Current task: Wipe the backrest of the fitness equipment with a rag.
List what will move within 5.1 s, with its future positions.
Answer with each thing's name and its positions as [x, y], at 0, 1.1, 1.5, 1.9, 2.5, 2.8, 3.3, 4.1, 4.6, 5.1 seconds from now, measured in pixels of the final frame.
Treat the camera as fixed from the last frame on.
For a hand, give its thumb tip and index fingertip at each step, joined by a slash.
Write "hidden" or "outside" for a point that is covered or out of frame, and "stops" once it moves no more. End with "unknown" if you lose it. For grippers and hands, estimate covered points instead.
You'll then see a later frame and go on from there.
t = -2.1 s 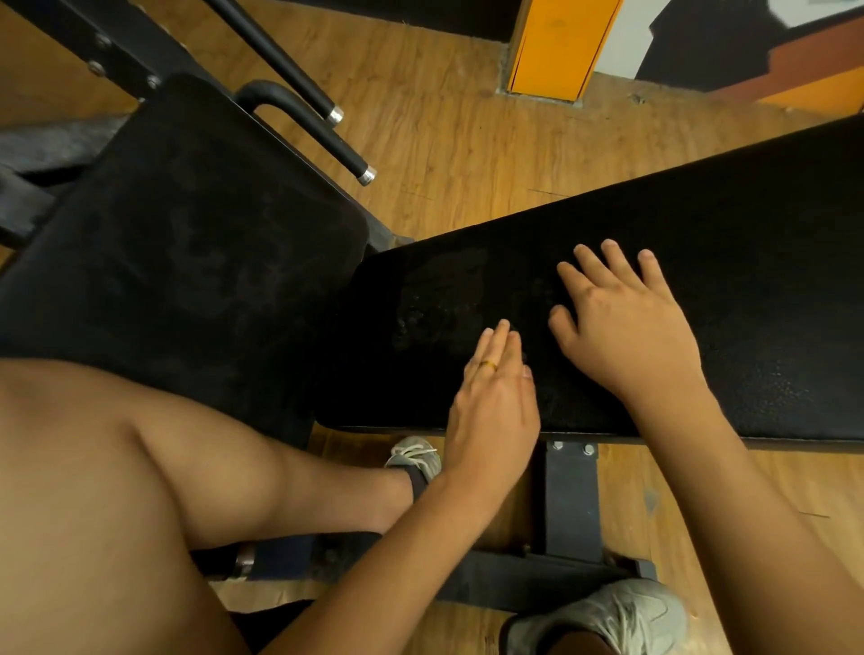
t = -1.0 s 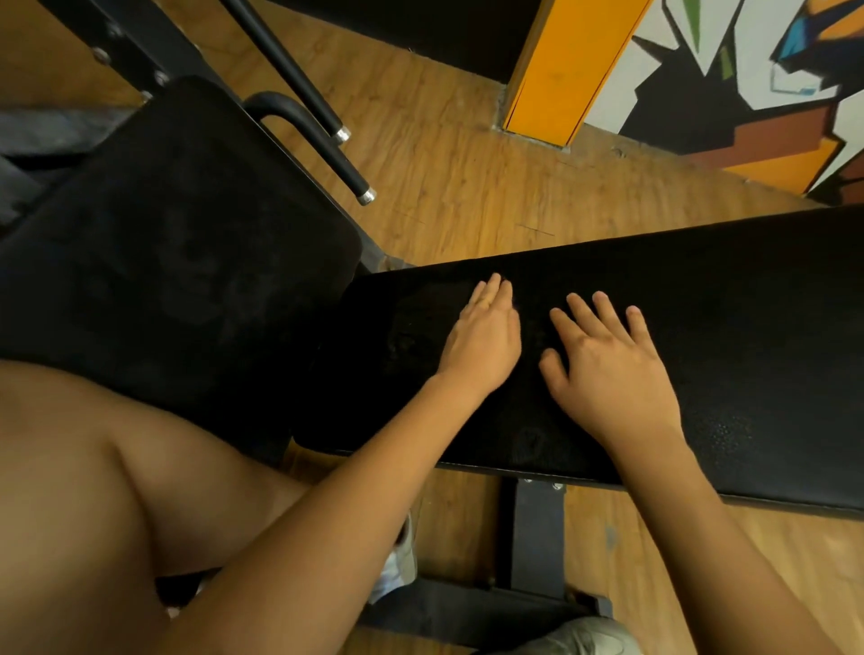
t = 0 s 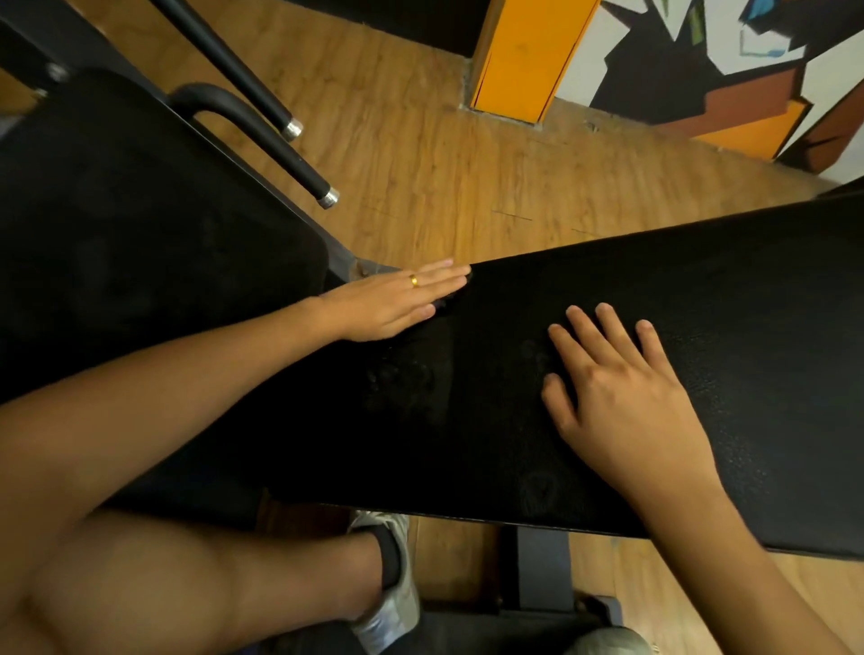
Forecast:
purple and black rag: [437, 301] [430, 304] [422, 295] [361, 325] [357, 338] [348, 379] [363, 359] [366, 392] [444, 440] [443, 441]
left hand: [438, 303]/[466, 271] [422, 307]/[449, 275] [420, 297]/[440, 266] [360, 323]/[365, 294] [358, 340]/[359, 311] [351, 380]/[348, 348] [365, 356]/[366, 329] [369, 392]/[362, 361] [451, 450]/[442, 398] [449, 452]/[439, 402]

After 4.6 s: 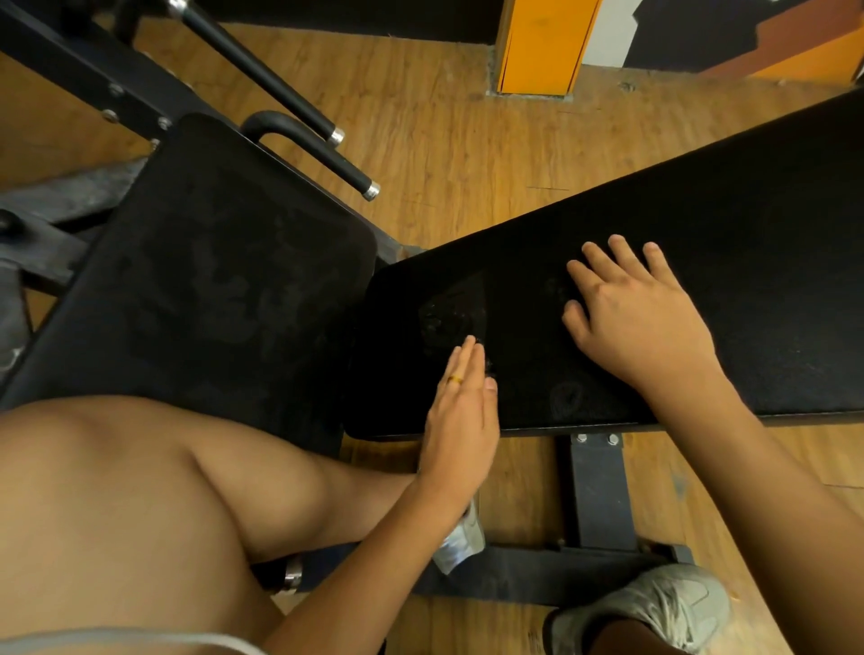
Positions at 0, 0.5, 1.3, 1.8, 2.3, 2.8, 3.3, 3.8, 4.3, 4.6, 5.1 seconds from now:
purple and black rag: [482, 370] [481, 370] [496, 354] [498, 334] [505, 324] [531, 359] [494, 372] [424, 355] [415, 341] [422, 322] [426, 313]
left hand: [488, 376]/[478, 337] [486, 377]/[475, 340] [500, 359]/[497, 319] [502, 338]/[494, 301] [512, 333]/[503, 295] [537, 363]/[523, 319] [496, 378]/[486, 338] [417, 325]/[410, 306] [417, 340]/[417, 310] [422, 321]/[424, 294] [428, 312]/[427, 286]

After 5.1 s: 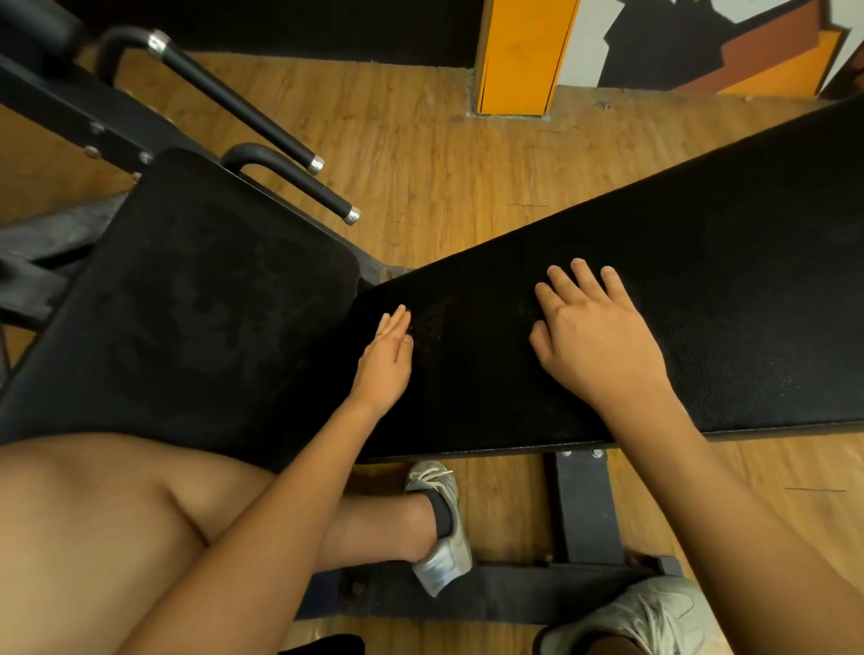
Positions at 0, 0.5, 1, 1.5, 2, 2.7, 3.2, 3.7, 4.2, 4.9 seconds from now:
purple and black rag: [405, 335] [398, 369] hidden hidden hidden hidden hidden hidden hidden hidden
left hand: [406, 334]/[406, 308] [400, 371]/[396, 345] [410, 366]/[404, 342] [364, 320]/[365, 307] [361, 332]/[363, 314] [363, 333]/[360, 314] [461, 352]/[459, 316] [364, 348]/[357, 334] [414, 353]/[403, 333] [454, 340]/[445, 310]

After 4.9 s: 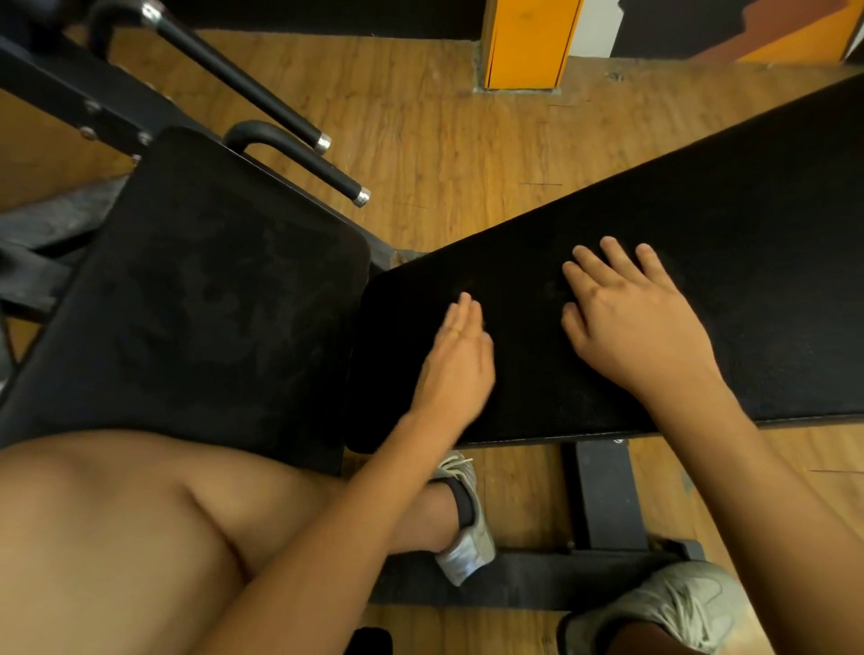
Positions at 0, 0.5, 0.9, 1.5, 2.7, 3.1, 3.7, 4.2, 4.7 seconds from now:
purple and black rag: hidden hidden hidden hidden [502, 293] [517, 290] [541, 285] [561, 281] [569, 323]
left hand: [477, 326]/[467, 294] [473, 365]/[469, 327] [448, 281]/[444, 262] [469, 319]/[467, 286] [382, 331]/[377, 314] [385, 330]/[376, 313] [390, 329]/[375, 314] [396, 328]/[375, 314] [400, 327]/[384, 312]
right hand: [566, 302]/[570, 257] [568, 302]/[572, 260] [567, 302]/[571, 260] [563, 304]/[565, 259] [478, 348]/[475, 308] [488, 307]/[491, 264] [589, 253]/[572, 212] [579, 344]/[546, 307] [583, 398]/[560, 350]

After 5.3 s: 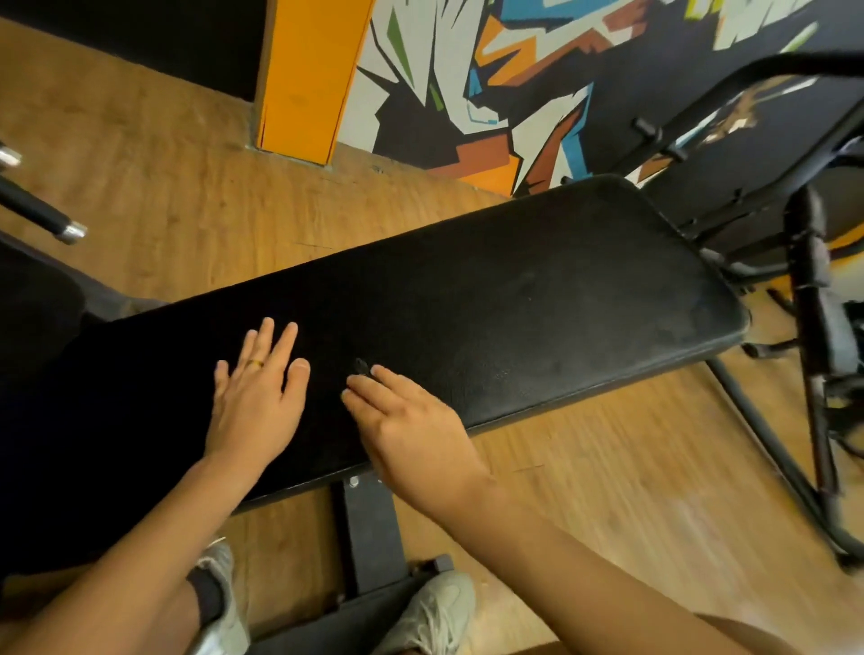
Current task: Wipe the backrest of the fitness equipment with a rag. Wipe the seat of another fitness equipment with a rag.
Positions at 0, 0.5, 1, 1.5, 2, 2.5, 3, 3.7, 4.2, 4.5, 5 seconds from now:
purple and black rag: [363, 369] [509, 268] hidden hidden hidden [662, 261] [606, 286] [652, 147] [822, 13] outside hidden
left hand: [297, 359]/[287, 324] [369, 337]/[347, 300] [432, 321]/[408, 278] [507, 311]/[492, 267] [507, 310]/[491, 268] [506, 312]/[490, 271] [505, 311]/[488, 271] [652, 144]/[646, 125] [807, 1]/outside outside unknown
right hand: [368, 430]/[352, 389] [499, 312]/[498, 284] [644, 237]/[635, 224] [611, 217]/[605, 208] [672, 295]/[664, 264] [637, 296]/[623, 265] [599, 301]/[604, 246] [654, 154]/[658, 140] [825, 12]/outside outside unknown

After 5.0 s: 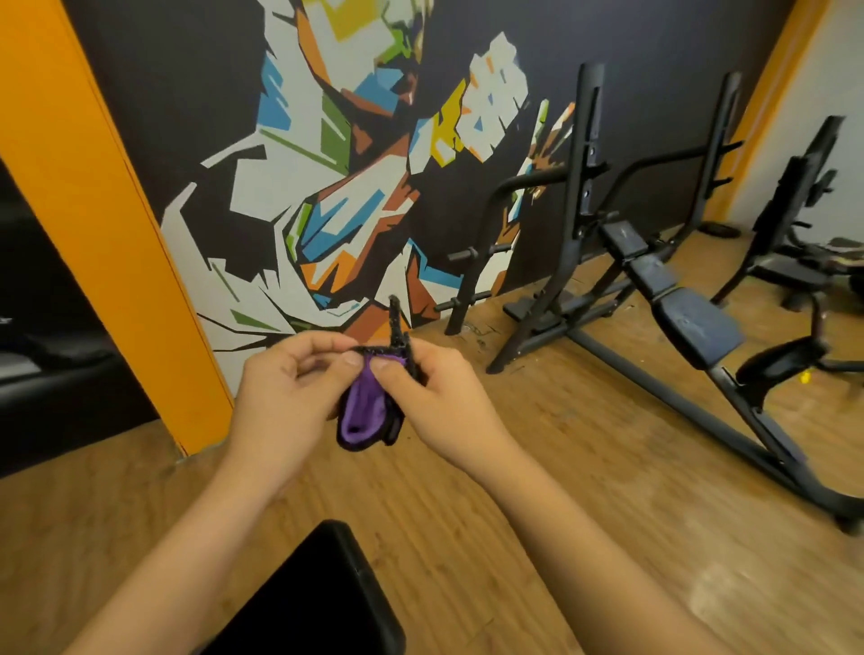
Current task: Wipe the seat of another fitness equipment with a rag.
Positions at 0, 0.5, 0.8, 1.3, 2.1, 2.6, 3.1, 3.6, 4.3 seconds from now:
purple and black rag: [371, 398] [402, 354] [442, 383] [467, 372] [481, 429] [455, 468] [487, 467] [503, 455] [516, 476]
left hand: [352, 354]/[355, 342] [283, 320]/[298, 308] [313, 316]/[325, 299] [317, 286]/[340, 292] [382, 374]/[374, 321] [350, 425]/[377, 410] [392, 446]/[398, 466] [455, 384]/[502, 400] [473, 415]/[463, 378]
right hand: [377, 358]/[365, 363] [510, 316]/[504, 359] [543, 340]/[517, 352] [608, 263]/[574, 297] [561, 330]/[567, 304] [550, 459]/[511, 425] [567, 446]/[557, 448] [511, 472]/[498, 434] [545, 473]/[529, 419]

